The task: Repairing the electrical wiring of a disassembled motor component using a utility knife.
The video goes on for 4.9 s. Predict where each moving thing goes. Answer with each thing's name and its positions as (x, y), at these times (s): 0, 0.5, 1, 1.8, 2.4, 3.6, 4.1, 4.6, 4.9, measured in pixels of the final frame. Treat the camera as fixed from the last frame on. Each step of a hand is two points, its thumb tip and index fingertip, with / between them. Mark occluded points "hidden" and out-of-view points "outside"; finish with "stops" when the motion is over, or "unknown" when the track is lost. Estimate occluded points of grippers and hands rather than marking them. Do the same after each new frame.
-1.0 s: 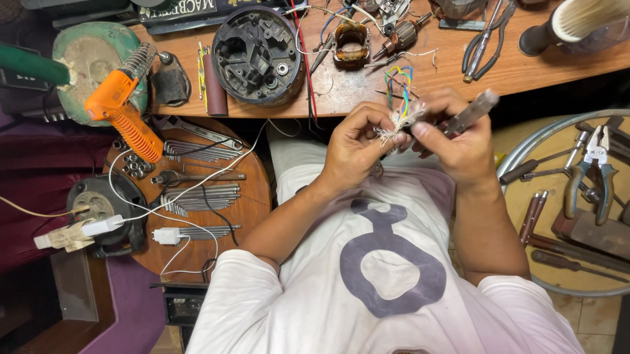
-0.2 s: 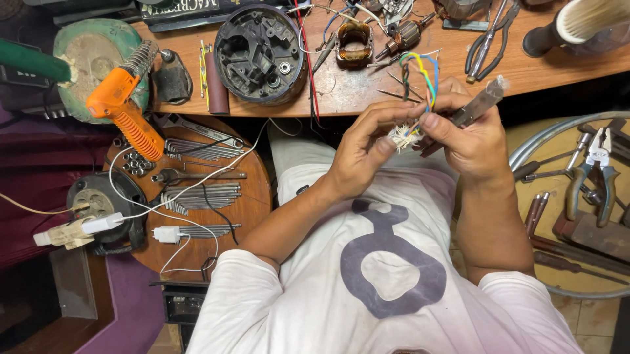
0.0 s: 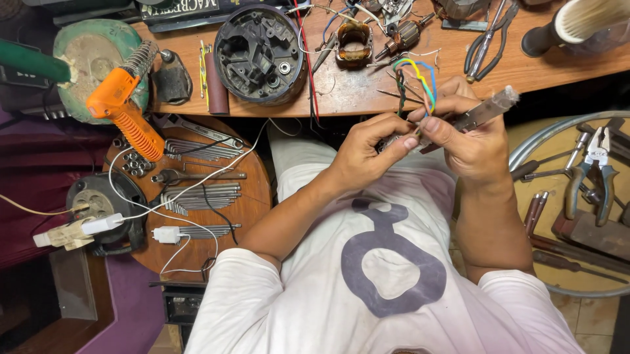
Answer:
utility knife: (472, 117) (484, 115) (496, 79) (461, 124) (457, 119) (425, 135) (457, 111) (438, 149) (449, 112)
frayed cable with multicolored wires: (417, 128) (423, 126) (422, 118) (397, 107) (389, 104) (383, 108) (385, 102) (379, 103) (406, 110)
left hand: (411, 142)/(413, 143) (415, 141)/(417, 140) (403, 150)/(414, 132) (398, 135)/(401, 117) (390, 127)/(392, 108) (387, 122)/(388, 110) (380, 117)/(391, 113) (375, 114)/(383, 111) (407, 141)/(409, 138)
right hand: (424, 120)/(420, 113) (434, 119)/(431, 111) (461, 81)/(451, 90) (410, 133)/(421, 113) (417, 127)/(417, 120) (392, 140)/(395, 139) (414, 118)/(416, 103) (407, 165)/(413, 160) (405, 113)/(410, 105)

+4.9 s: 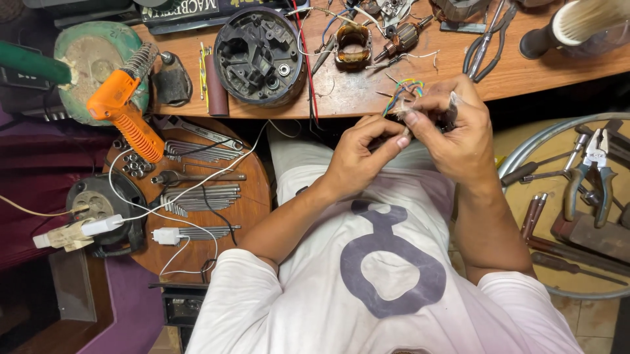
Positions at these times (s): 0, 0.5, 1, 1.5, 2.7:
utility knife: (449, 112) (495, 94) (402, 137) (398, 132) (402, 135)
frayed cable with multicolored wires: (406, 110) (409, 111) (396, 106) (389, 106) (391, 109)
left hand: (407, 142)/(409, 139) (401, 139)/(403, 137) (396, 140)/(399, 119) (393, 139)/(392, 118) (391, 145)/(393, 121)
right hand: (405, 114)/(410, 105) (454, 86)/(459, 86) (407, 144)/(412, 120) (404, 142)/(403, 118) (407, 146)/(406, 117)

